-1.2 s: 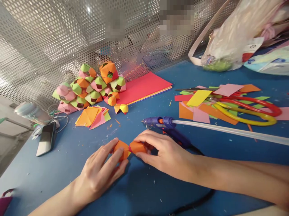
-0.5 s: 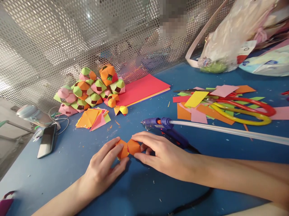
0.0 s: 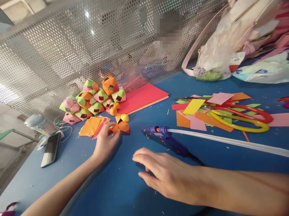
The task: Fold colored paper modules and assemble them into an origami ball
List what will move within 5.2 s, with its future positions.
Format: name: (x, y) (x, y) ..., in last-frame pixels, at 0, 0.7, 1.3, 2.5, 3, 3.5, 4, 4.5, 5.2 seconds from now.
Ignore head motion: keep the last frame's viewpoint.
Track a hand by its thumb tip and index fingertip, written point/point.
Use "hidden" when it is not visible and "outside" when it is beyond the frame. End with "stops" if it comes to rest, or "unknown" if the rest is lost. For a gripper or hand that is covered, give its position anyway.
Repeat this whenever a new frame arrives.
blue hot glue gun: (164, 135) (164, 135) (164, 135) (164, 135) (164, 135) (160, 136) (118, 149) (70, 153) (67, 157)
orange and yellow paper module: (115, 128) (119, 119) (118, 121) (117, 123) (113, 125) stops
orange and red paper module: (124, 127) (126, 119) (124, 121) (140, 116) stops
left hand: (119, 132)/(116, 124) (129, 123)/(126, 115) (125, 122)/(124, 122) (115, 121)/(116, 118) (109, 136)/(110, 137) outside (80, 175)/(89, 176) (46, 180)/(51, 179) (48, 205)/(58, 206)
right hand: (144, 175)/(134, 163) (144, 177)/(135, 170) (142, 177)/(136, 171) (160, 179)/(159, 188) (185, 148)/(192, 150) (164, 145)/(164, 144) (119, 160)/(127, 155) (68, 164)/(81, 160) (60, 168)/(71, 169)

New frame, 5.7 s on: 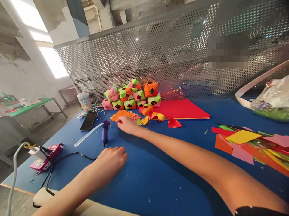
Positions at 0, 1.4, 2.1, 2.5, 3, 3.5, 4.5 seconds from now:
orange and yellow paper module: (144, 121) (144, 121) hidden hidden (149, 118) (156, 126) (154, 127)
left hand: (116, 160)/(122, 165) (157, 158)/(155, 166) (163, 114)/(162, 108) (164, 106)/(162, 105) (150, 119)/(152, 115) (155, 132)/(159, 131) (156, 132)/(155, 122)
right hand: (114, 125)/(115, 123) (172, 102)/(171, 107) (176, 120)/(173, 119) (175, 119)/(174, 119) (179, 119)/(181, 119) (178, 131)/(175, 126) (174, 128)/(170, 119)

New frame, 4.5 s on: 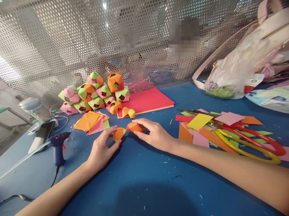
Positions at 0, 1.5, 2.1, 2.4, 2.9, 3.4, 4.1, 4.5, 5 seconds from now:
orange and yellow paper module: (119, 134) (120, 135) (117, 136) (117, 137) (118, 142) (116, 146) (124, 143) (124, 145) (118, 137)
orange and red paper module: (134, 127) (131, 130) (130, 132) (132, 137) (131, 144) (130, 141) (130, 138) (131, 145) (129, 143)
left hand: (119, 141)/(117, 129) (122, 144)/(121, 133) (121, 142)/(118, 132) (118, 145)/(120, 133) (115, 149)/(123, 140) (117, 141)/(123, 139) (124, 146)/(128, 135) (123, 141)/(124, 133) (123, 142)/(121, 131)
right hand: (136, 132)/(131, 123) (133, 137)/(128, 128) (134, 138)/(128, 130) (136, 142)/(129, 133) (137, 150)/(129, 143) (132, 145)/(126, 136) (131, 141)/(125, 133) (128, 145)/(131, 141) (127, 142)/(129, 139)

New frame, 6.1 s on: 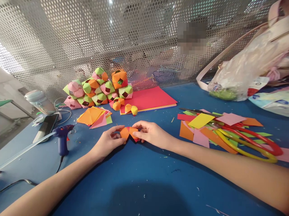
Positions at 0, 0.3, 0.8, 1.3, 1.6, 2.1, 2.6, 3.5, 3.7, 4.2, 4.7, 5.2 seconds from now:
orange and red paper module: (134, 133) (134, 134) (134, 133) (133, 129) (134, 129) (134, 129) (133, 131) (129, 130) (130, 131) (130, 136) (130, 133) (131, 130)
left hand: (127, 138)/(126, 127) (126, 135)/(126, 130) (124, 133)/(123, 126) (123, 133)/(122, 125) (125, 135)/(125, 126) (124, 135)/(125, 126) (124, 137)/(126, 129) (126, 135)/(122, 126) (126, 137)/(124, 127) (124, 142)/(127, 130) (125, 139)/(124, 127) (125, 136)/(121, 126)
right hand: (133, 134)/(132, 130) (133, 135)/(132, 130) (134, 133)/(130, 128) (136, 132)/(132, 125) (137, 133)/(130, 126) (137, 132)/(131, 127) (136, 135)/(131, 126) (133, 136)/(130, 124) (134, 137)/(129, 126) (134, 140)/(127, 132) (134, 138)/(128, 128) (134, 134)/(132, 126)

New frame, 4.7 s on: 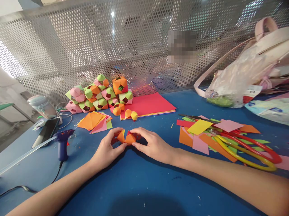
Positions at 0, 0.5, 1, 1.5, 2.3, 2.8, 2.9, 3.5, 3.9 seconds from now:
orange and yellow paper module: (121, 136) (121, 136) (122, 136) (122, 137) (124, 137) (125, 128) (125, 126) (121, 123) (123, 125)
orange and red paper module: (131, 138) (131, 135) (132, 136) (133, 134) (132, 136) (133, 129) (133, 127) (126, 125) (127, 127)
left hand: (126, 144)/(125, 132) (126, 141)/(122, 131) (126, 142)/(123, 128) (125, 142)/(124, 132) (126, 142)/(126, 131) (127, 136)/(125, 121) (126, 134)/(124, 118) (126, 131)/(124, 122) (126, 128)/(124, 119)
right hand: (134, 144)/(129, 134) (135, 139)/(132, 131) (134, 139)/(132, 132) (135, 136)/(132, 132) (135, 137)/(131, 134) (136, 131)/(133, 124) (138, 127)/(135, 119) (130, 116)/(132, 109) (129, 112)/(129, 107)

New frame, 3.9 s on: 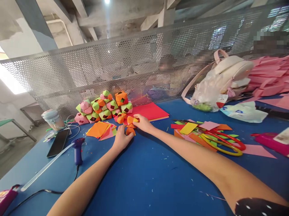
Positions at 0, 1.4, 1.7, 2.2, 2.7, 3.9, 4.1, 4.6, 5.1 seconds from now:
orange and yellow paper module: (128, 131) (131, 128) (128, 127) (139, 141) (146, 151) stops
orange and red paper module: (132, 132) (133, 132) (130, 129) (141, 133) (147, 143) stops
joined pair of orange, yellow and pink paper modules: (133, 121) (138, 116) (139, 117) (154, 135) (157, 142) stops
left hand: (132, 133)/(129, 126) (135, 133)/(136, 124) (131, 131)/(132, 122) (145, 144)/(139, 130) (153, 155)/(148, 139) (147, 152)/(145, 134) stops
right hand: (132, 119)/(132, 116) (137, 116)/(137, 114) (139, 118)/(138, 115) (152, 138)/(148, 126) (154, 145)/(148, 135) stops

